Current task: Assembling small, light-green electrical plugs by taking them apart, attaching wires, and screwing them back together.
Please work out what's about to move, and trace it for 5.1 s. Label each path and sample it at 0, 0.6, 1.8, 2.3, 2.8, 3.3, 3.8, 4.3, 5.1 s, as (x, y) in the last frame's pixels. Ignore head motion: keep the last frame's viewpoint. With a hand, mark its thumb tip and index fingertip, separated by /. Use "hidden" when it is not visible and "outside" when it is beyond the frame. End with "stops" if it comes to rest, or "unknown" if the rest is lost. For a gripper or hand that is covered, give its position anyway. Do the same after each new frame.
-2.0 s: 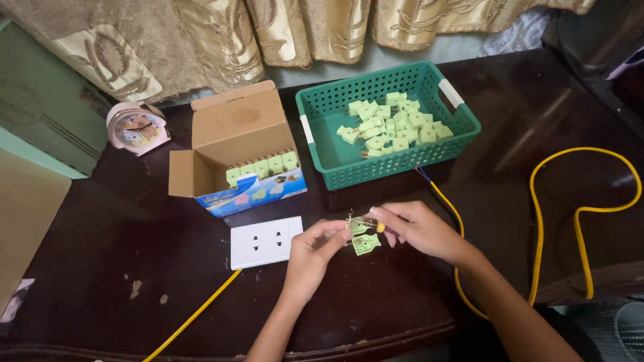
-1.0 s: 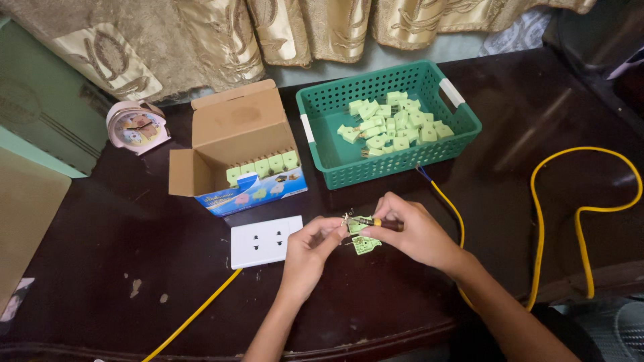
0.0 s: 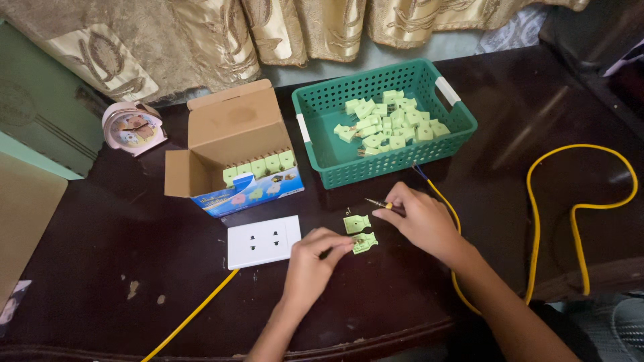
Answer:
red and yellow screwdriver: (392, 207) (399, 207) (407, 217) stops
light-green plug body: (364, 242) (364, 242) (364, 242) (359, 240) (359, 241) (379, 215) (377, 213) (362, 216) (342, 230)
light-green plug cover half: (356, 223) (356, 223) (362, 226) (364, 234) (360, 240) hidden hidden hidden hidden
left hand: (352, 247)/(355, 241) (345, 254)/(355, 248) (355, 251)/(355, 245) (352, 250)/(346, 239) (366, 265)/(342, 235) (375, 266)/(347, 218) (373, 260)/(354, 224) (347, 239)/(352, 231) (340, 228)/(329, 210)
right hand: (378, 214)/(394, 205) (388, 211)/(400, 204) (369, 228)/(357, 217) (363, 242)/(364, 235) (358, 251)/(358, 241) (371, 223)/(373, 212) (370, 221)/(371, 211) (364, 214)/(362, 206) (351, 221)/(340, 220)

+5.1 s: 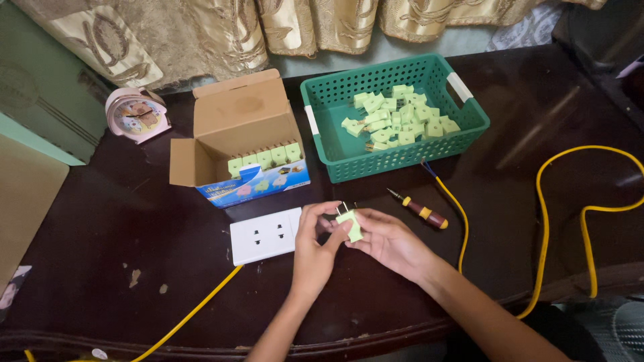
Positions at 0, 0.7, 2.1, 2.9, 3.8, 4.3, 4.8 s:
red and yellow screwdriver: (421, 210) (421, 210) (421, 210) (421, 210) (368, 222) (365, 218) (372, 222)
light-green plug body: (349, 225) (349, 201) (339, 210) (346, 214) (333, 205) stops
left hand: (347, 224)/(337, 205) (340, 216)/(347, 196) (338, 214)/(343, 208) (343, 218)/(349, 212) (331, 213)/(334, 204) (340, 215)/(335, 202) (342, 216)/(336, 204)
right hand: (358, 217)/(346, 215) (356, 223)/(351, 201) (361, 206)/(364, 205) (356, 223)/(347, 208) (364, 227)/(360, 215) (366, 218)/(354, 206) (365, 222)/(365, 222)

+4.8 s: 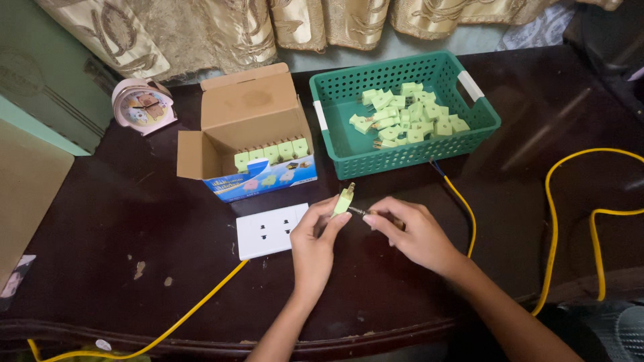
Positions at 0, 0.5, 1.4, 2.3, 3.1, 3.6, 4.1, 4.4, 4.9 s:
red and yellow screwdriver: (380, 219) (383, 222) (382, 225) (382, 226) (389, 236) (390, 239) (390, 238) (385, 235) (390, 207)
light-green plug body: (343, 202) (347, 206) (350, 207) (349, 207) (349, 209) (354, 210) (349, 208) (350, 209) (357, 212)
left hand: (348, 213)/(342, 201) (352, 217)/(347, 204) (356, 219)/(349, 206) (356, 219)/(348, 205) (351, 221)/(348, 209) (353, 222)/(353, 211) (352, 219)/(347, 204) (352, 218)/(349, 204) (350, 215)/(349, 195)
right hand: (370, 219)/(370, 219) (363, 237)/(375, 213) (365, 236)/(373, 217) (365, 234)/(375, 218) (373, 213)/(372, 247) (376, 216)/(378, 254) (373, 214)/(370, 238) (374, 220)/(376, 245) (372, 214)/(369, 214)

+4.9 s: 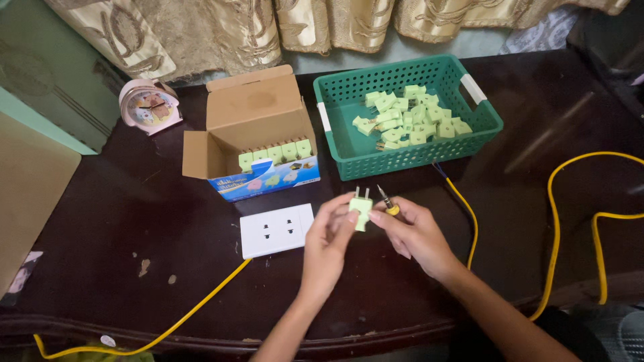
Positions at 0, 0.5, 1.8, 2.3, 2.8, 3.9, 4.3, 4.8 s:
red and yellow screwdriver: (392, 208) (392, 210) (396, 207) (390, 209) (390, 211) (388, 214) (389, 211) (413, 180)
light-green plug body: (360, 212) (371, 221) (230, 164) stops
light-green two-pin plug: (363, 125) (363, 125) (363, 125) (363, 125) hidden (372, 143) (368, 132) (372, 195)
left hand: (352, 216)/(351, 196) (383, 244)/(369, 210) (234, 156)/(231, 152) (235, 132)/(236, 134) (374, 149)/(375, 131) (371, 152)/(369, 145) (367, 143)/(377, 127) (367, 205)/(373, 187)
right hand: (374, 215)/(372, 215) (376, 215)/(386, 226) (380, 210)/(378, 212) (378, 216)/(384, 207) (383, 220)/(385, 206) (382, 222)/(382, 208) (384, 221)/(383, 205) (413, 191)/(412, 174)

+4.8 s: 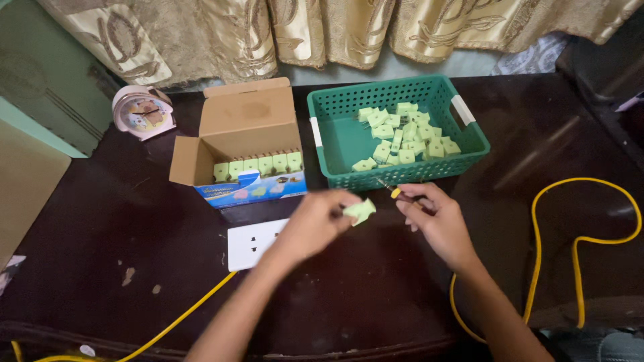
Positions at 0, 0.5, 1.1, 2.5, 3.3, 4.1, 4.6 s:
red and yellow screwdriver: (401, 196) (394, 204) (379, 218) (377, 220) (377, 221) (376, 219) (369, 222)
light-green two-pin plug: (359, 211) (358, 243) (363, 244) stops
left hand: (355, 219)/(362, 202) (355, 248)/(350, 234) (368, 254)/(359, 234) stops
right hand: (401, 207)/(401, 190) (393, 205)/(398, 193) (375, 215)/(376, 202) (376, 215)/(375, 201) (386, 208)/(386, 203) (389, 201)/(374, 186) (371, 211)/(369, 203)

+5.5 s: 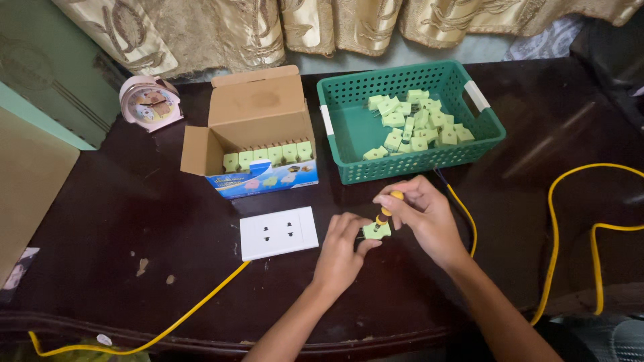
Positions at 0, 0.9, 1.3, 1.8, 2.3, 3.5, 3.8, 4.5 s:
right hand: (385, 200)/(392, 192) (392, 199)/(386, 192) (403, 193)/(391, 175) (399, 198)/(394, 187) (397, 201)/(383, 185) (386, 203)/(393, 192) (404, 192)/(394, 167) (393, 200)/(387, 191)

